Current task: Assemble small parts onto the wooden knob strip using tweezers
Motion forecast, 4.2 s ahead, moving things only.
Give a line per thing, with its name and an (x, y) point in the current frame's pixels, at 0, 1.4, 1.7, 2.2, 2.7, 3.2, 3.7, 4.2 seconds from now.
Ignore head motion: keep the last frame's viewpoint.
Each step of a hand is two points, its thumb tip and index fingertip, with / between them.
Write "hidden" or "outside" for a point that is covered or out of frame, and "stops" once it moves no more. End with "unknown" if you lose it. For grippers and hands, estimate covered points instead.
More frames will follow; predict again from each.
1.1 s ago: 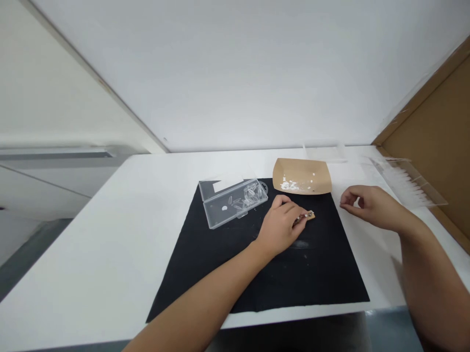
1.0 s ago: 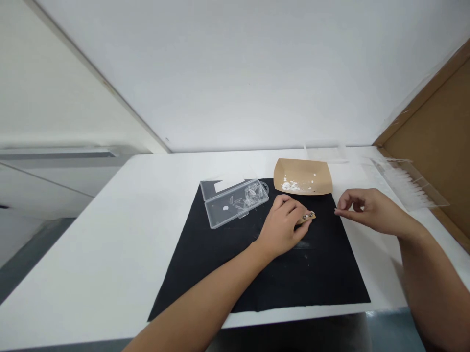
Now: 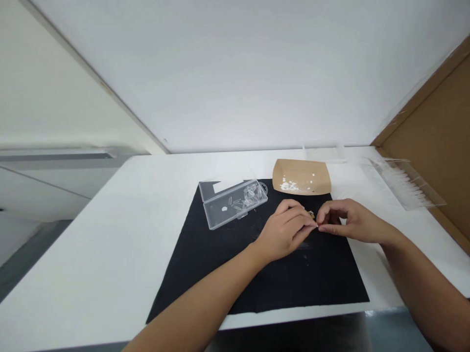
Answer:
small clear nail tip: (317, 227) (313, 212) (311, 212) (310, 213) (309, 212) hidden hidden hidden
left hand: (314, 228)/(317, 227) (313, 218)/(311, 213) stops
right hand: (321, 231)/(320, 226) (319, 213)/(317, 214) (318, 214)/(315, 214) (318, 213)/(313, 215) stops

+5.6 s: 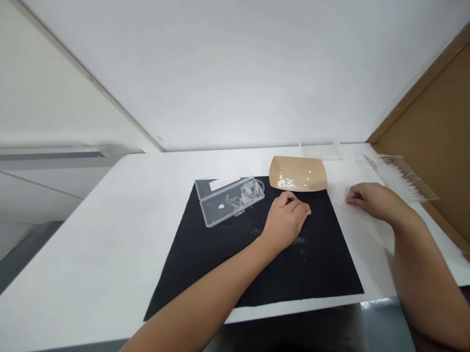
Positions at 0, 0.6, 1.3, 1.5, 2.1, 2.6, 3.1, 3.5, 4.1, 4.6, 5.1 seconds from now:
small clear nail tip: hidden hidden (339, 197) (331, 194) (303, 210) (302, 211) (302, 211) (302, 211) (302, 212) hidden hidden
left hand: (310, 211)/(308, 212) (308, 211)/(307, 213) (306, 211)/(305, 211) (307, 212)/(304, 211) (301, 215)/(298, 215) (302, 215)/(299, 215) (302, 216)/(298, 215) (302, 216)/(298, 215) (302, 216)/(298, 215) (301, 217)/(295, 214) (306, 222)/(296, 215)

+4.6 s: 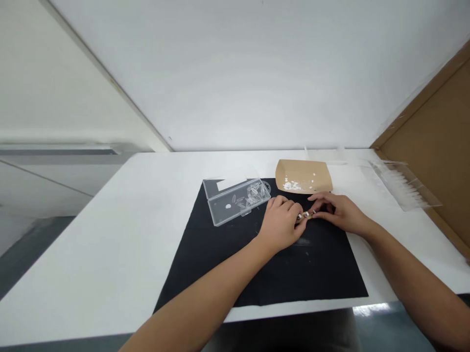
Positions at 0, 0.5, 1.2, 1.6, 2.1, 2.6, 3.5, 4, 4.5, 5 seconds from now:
left hand: (305, 219)/(300, 216) (311, 224)/(301, 217) (302, 226)/(293, 215) (294, 227)/(287, 219) (292, 223)/(293, 221) (293, 222)/(294, 228) (312, 223)/(307, 222) (312, 223)/(310, 218) (311, 223)/(313, 219) (307, 221)/(312, 217)
right hand: (313, 215)/(309, 202) (313, 215)/(309, 205) (311, 221)/(306, 204) (312, 222)/(308, 206) (313, 221)/(310, 209) (313, 220)/(310, 209) (314, 225)/(309, 210) (312, 226)/(312, 229) stops

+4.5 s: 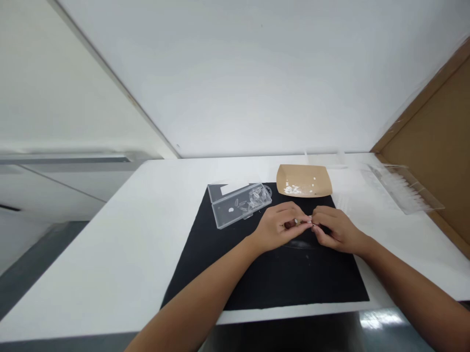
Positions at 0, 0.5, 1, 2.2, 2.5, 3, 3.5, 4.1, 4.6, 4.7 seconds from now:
left hand: (308, 225)/(310, 221) (305, 223)/(309, 219) (303, 222)/(306, 221) (306, 223)/(308, 220) (308, 231)/(314, 224) (307, 225)/(312, 223) (306, 223)/(309, 220) (303, 220)/(304, 222) (301, 226)/(295, 231) (304, 227)/(295, 230)
right hand: (311, 228)/(316, 232) (309, 227)/(314, 231) (308, 227)/(311, 232) (316, 222)/(319, 237) (317, 219)/(323, 237) (311, 230)/(311, 233) (315, 221)/(315, 233) (308, 224)/(309, 229) stops

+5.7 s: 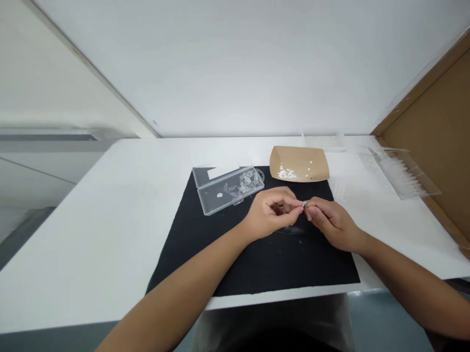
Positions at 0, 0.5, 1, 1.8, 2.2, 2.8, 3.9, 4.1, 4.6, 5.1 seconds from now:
left hand: (304, 213)/(304, 209) (308, 221)/(307, 215) (307, 222)/(307, 217) (306, 208)/(306, 208) (305, 210)/(308, 207) (306, 214)/(306, 209) (304, 211)/(302, 208) (303, 212)/(303, 207) (304, 210)/(299, 209) (303, 207)/(299, 207)
right hand: (308, 209)/(310, 222) (309, 215)/(303, 221) (309, 215)/(301, 216) (309, 210)/(302, 214) (310, 209)/(304, 216) (308, 210)/(304, 218) (306, 210)/(301, 209) stops

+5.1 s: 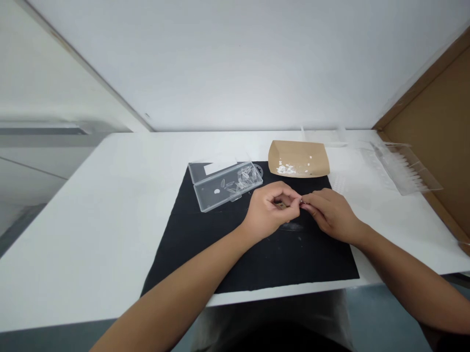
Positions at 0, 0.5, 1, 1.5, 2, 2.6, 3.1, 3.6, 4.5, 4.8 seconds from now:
left hand: (302, 204)/(299, 203) (306, 201)/(300, 202) (305, 202)/(301, 201) (308, 213)/(306, 204) (305, 205)/(303, 205) (302, 202)/(299, 202) (253, 166)/(253, 169) (282, 194)/(286, 185) (301, 213)/(301, 206) (301, 215)/(302, 207)

